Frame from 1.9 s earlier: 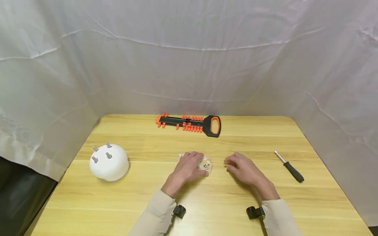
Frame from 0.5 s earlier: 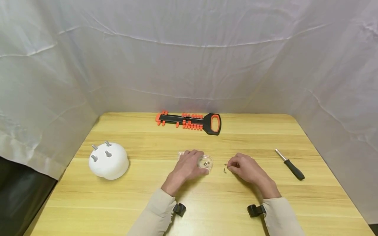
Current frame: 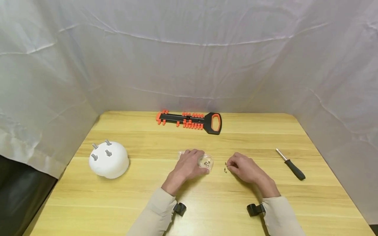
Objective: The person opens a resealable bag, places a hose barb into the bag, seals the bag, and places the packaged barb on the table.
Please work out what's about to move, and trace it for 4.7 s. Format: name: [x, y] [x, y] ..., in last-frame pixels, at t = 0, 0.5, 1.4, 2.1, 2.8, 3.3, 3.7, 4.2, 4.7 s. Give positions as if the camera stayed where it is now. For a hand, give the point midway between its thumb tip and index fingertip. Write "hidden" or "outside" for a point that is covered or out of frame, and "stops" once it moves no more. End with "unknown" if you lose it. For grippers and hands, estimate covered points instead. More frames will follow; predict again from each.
small metal hose barb: [227, 165] [220, 164] hidden hidden hidden hidden hidden hidden hidden
right hand: [229, 167] [220, 164] [208, 163] [223, 157] [227, 164] [226, 166] [226, 166] [227, 166] [226, 163]

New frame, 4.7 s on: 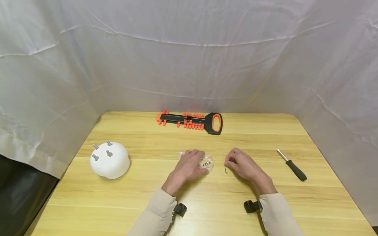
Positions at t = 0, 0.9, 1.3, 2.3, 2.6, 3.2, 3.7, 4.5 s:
small metal hose barb: [226, 169] hidden hidden [225, 169] [225, 170] [220, 165] [211, 163] hidden
right hand: [226, 164] [207, 165] [216, 162] [226, 170] [226, 171] [221, 165] [212, 164] [217, 161]

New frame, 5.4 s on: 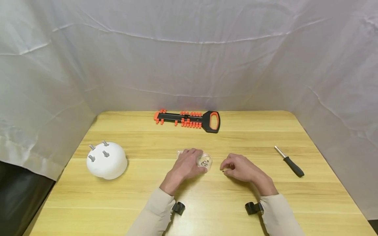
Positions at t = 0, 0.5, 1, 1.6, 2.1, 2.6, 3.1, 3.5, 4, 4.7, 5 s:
small metal hose barb: [223, 171] [223, 172] [219, 164] [207, 160] hidden hidden hidden hidden hidden hidden hidden
right hand: [223, 171] [224, 171] [220, 164] [208, 160] [209, 158] [221, 158] [234, 157] [244, 159] [253, 163] [246, 164] [237, 165]

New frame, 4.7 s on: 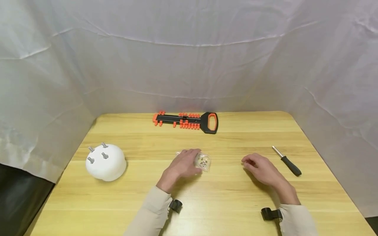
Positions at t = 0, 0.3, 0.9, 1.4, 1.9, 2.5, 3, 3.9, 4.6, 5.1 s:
clear resealable plastic bag: [200, 162] [201, 162] [202, 162] [200, 162] [192, 164] [193, 163] [194, 165] [202, 168] [204, 156] [205, 153]
left hand: [201, 159] [198, 157] [199, 159] [198, 156] [179, 153] [177, 155] [180, 164] [189, 180] [194, 170] [197, 149]
right hand: [244, 164] [235, 165] [213, 168] [208, 170] [208, 171] [209, 169] [210, 159] [212, 149] [214, 140] [214, 141]

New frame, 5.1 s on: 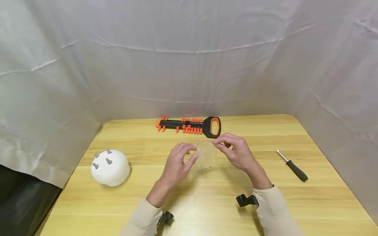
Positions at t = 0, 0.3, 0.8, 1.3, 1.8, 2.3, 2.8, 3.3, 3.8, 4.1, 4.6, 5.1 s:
left hand: [198, 153] [198, 152] [194, 147] [194, 145] [195, 146] [196, 146] [198, 149] [199, 150] stops
right hand: [215, 145] [216, 145] [214, 159] [217, 160] [219, 149] [219, 149] [218, 150] [215, 150] [211, 152] [208, 152] [205, 153] [216, 152]

